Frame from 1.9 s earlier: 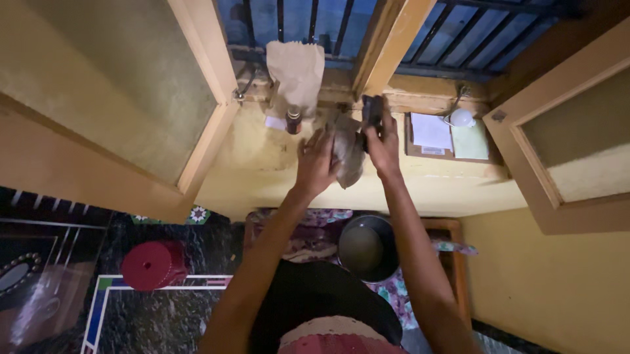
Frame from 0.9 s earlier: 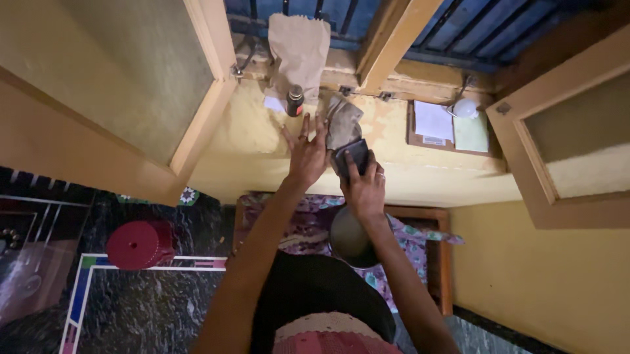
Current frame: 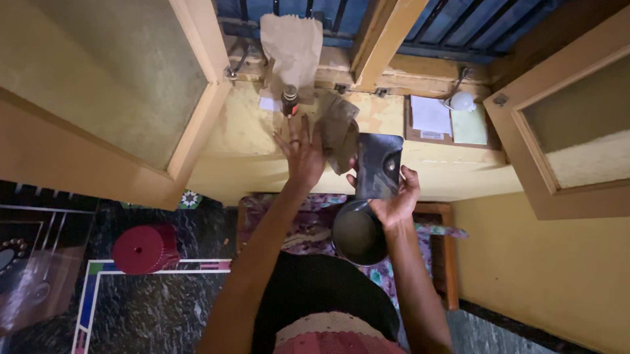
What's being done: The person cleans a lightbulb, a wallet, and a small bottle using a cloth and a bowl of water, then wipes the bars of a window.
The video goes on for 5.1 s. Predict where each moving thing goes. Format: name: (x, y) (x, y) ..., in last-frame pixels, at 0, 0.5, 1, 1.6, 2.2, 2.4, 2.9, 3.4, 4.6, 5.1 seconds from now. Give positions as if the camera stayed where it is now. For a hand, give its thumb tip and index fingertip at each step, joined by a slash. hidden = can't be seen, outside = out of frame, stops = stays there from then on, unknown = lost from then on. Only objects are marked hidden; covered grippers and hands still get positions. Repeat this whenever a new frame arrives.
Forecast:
black leather wallet: (379, 165) (328, 203) (303, 193) (296, 175) (306, 182) (305, 180) (296, 173) (309, 188) (307, 192) (299, 172)
beige cleaning cloth: (338, 131) (338, 131) (331, 132) (333, 155) (325, 178) (321, 175) (306, 197) (330, 171) (333, 180) (300, 220)
left hand: (325, 153)/(317, 121) (294, 170)/(328, 181) (268, 181)/(303, 170) (273, 170)/(295, 142) (288, 169)/(314, 162) (290, 165)/(311, 163) (276, 167)/(298, 159) (286, 174)/(309, 174) (291, 178)/(313, 176) (272, 168)/(297, 132)
right hand: (406, 165)/(373, 147) (342, 173)/(340, 182) (336, 123)/(348, 104) (347, 149)/(335, 124) (330, 175)/(318, 151) (327, 175)/(319, 151) (314, 202)/(300, 186) (333, 176)/(324, 159) (336, 192)/(323, 174) (305, 221)/(300, 207)

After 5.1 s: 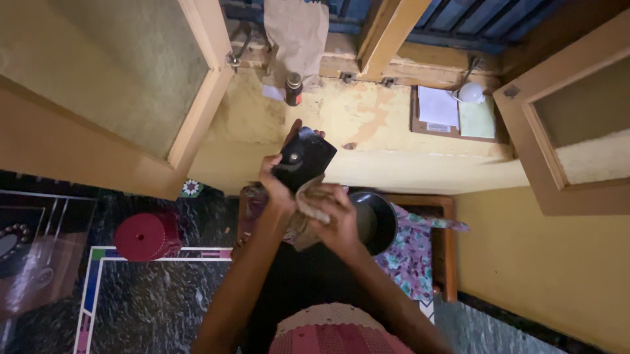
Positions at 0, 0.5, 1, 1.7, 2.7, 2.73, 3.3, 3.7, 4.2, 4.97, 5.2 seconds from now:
black leather wallet: (304, 161) (305, 162) (321, 160) (337, 169) (324, 173) (322, 173) (326, 158) (325, 164) (320, 164) (337, 173) (342, 177)
beige cleaning cloth: (307, 208) (333, 193) (343, 204) (348, 218) (343, 183) (341, 182) (328, 185) (328, 229) (356, 241) (365, 225) (373, 228)
left hand: (277, 156)/(303, 121) (273, 159)/(304, 122) (308, 166)/(301, 133) (312, 164)/(316, 148) (309, 166)/(317, 178) (309, 166)/(316, 180) (301, 160)/(314, 179) (294, 160)/(309, 167) (275, 152)/(297, 142) (313, 175)/(311, 143) (313, 176)/(317, 151)
right hand: (309, 211)/(305, 197) (328, 193)/(322, 180) (345, 205)/(337, 187) (349, 212)/(343, 183) (346, 173)/(346, 152) (346, 173)/(344, 151) (329, 193)/(326, 173) (321, 217)/(312, 192) (350, 223)/(336, 203) (383, 211)/(361, 167) (390, 214)/(368, 170)

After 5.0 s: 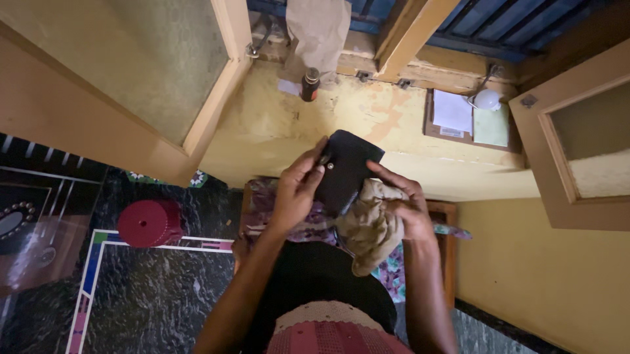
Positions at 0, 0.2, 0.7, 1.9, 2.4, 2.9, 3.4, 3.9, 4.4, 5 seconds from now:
black leather wallet: (346, 170) (351, 174) (351, 176) (339, 171) (313, 153) (333, 186) (329, 186) (334, 175) (332, 166) (386, 197)
beige cleaning cloth: (371, 224) (379, 227) (380, 229) (373, 208) (342, 221) (350, 231) (378, 202) (343, 194) (334, 233) (403, 196)
left hand: (322, 170)/(323, 138) (322, 171)/(327, 147) (328, 164)/(334, 164) (330, 161)/(335, 161) (308, 149)/(305, 145) (318, 178)/(351, 165) (309, 178)/(341, 153) (320, 165)/(345, 150) (319, 150)/(338, 124) (385, 208)/(381, 178)
right hand: (390, 211)/(371, 165) (397, 214)/(378, 168) (398, 218)/(386, 177) (382, 198)/(378, 174) (337, 221)/(327, 211) (347, 229)/(336, 210) (395, 191)/(389, 171) (340, 199)/(342, 177) (331, 232)/(318, 210) (413, 194)/(425, 185)

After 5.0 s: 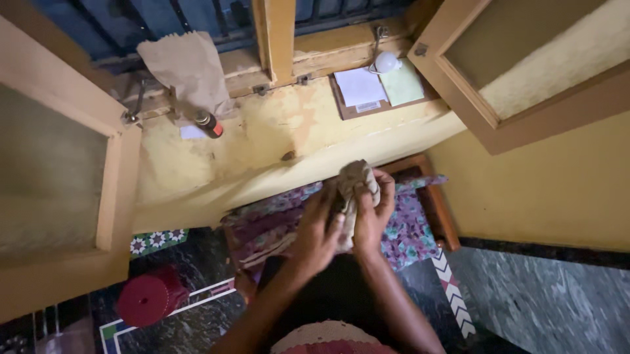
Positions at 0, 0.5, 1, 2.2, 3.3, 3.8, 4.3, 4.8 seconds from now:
black leather wallet: (335, 202) (347, 186) (395, 92) (391, 81) (391, 86) stops
beige cleaning cloth: (355, 192) (387, 202) (432, 247) (433, 246) (411, 231) (397, 227) (399, 197) (376, 192)
small brown bottle with red label: (209, 124) (209, 124) (209, 124) (209, 124) (231, 108) (268, 114) (330, 183) (356, 217)
left hand: (339, 211)/(328, 182) (332, 171)/(348, 165) (381, 118)/(391, 82) (373, 103)/(359, 90) (244, 114)/(202, 100) (276, 120)/(256, 111) (331, 193)/(320, 173) (355, 227)/(348, 192)
right hand: (363, 188)/(373, 174) (413, 197)/(428, 189) (456, 243)/(472, 238) (455, 242)/(466, 235) (435, 223)/(440, 214) (421, 217)/(421, 206) (439, 206)/(417, 177) (379, 209)/(388, 190)

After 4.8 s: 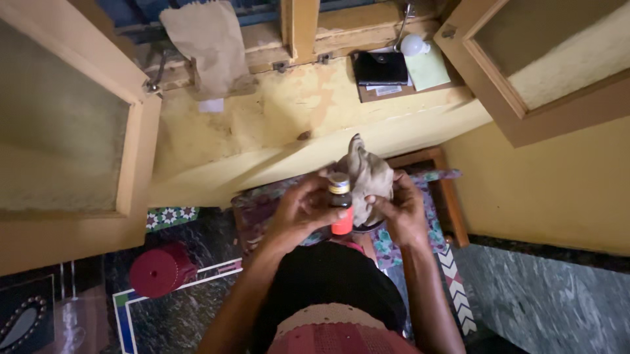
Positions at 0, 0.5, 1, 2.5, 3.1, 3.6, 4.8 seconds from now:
beige cleaning cloth: (366, 179) (360, 194) (365, 196) (353, 208) (379, 202) (380, 204) (368, 197)
small brown bottle with red label: (341, 204) (340, 198) (335, 203) (309, 177) (339, 188) (341, 196) (321, 190)
left hand: (342, 214)/(336, 178) (341, 209)/(338, 193) (336, 210)/(339, 197) (318, 193)/(293, 167) (331, 201)/(332, 173) (345, 215)/(331, 162) (320, 192)/(320, 172)
right hand: (369, 196)/(378, 176) (369, 193)/(368, 182) (386, 196)/(387, 190) (339, 208)/(328, 188) (379, 205)/(359, 190) (380, 206)/(357, 193) (375, 207)/(347, 189)

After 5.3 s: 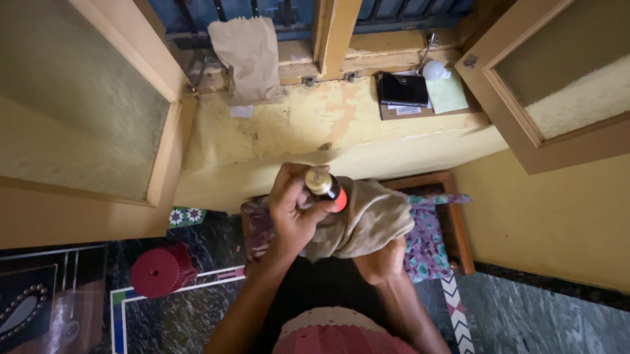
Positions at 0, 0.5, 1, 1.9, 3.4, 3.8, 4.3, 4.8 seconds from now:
beige cleaning cloth: (364, 218) (385, 206) (379, 204) (395, 229) (424, 244) (419, 249) (423, 259) (439, 283)
small brown bottle with red label: (326, 189) (329, 186) (349, 210) (335, 171) (351, 81) (351, 81) hidden hidden
brown paper bag: (247, 58) (247, 58) (247, 58) (247, 58) (230, 62) (223, 77) (383, 26) (365, 31)
left hand: (336, 201)/(322, 168) (341, 200)/(316, 170) (357, 227)/(346, 197) (348, 181)/(333, 160) (240, 77)/(223, 71) (230, 85)/(216, 83) (380, 55)/(361, 62) (379, 42)/(360, 43)
right hand: (400, 215)/(361, 195) (404, 227)/(387, 235) (371, 213)/(374, 224) (419, 217)/(420, 207) (443, 237)/(446, 229) (442, 239)/(445, 230) (448, 257)/(452, 246) (445, 277)/(457, 271)

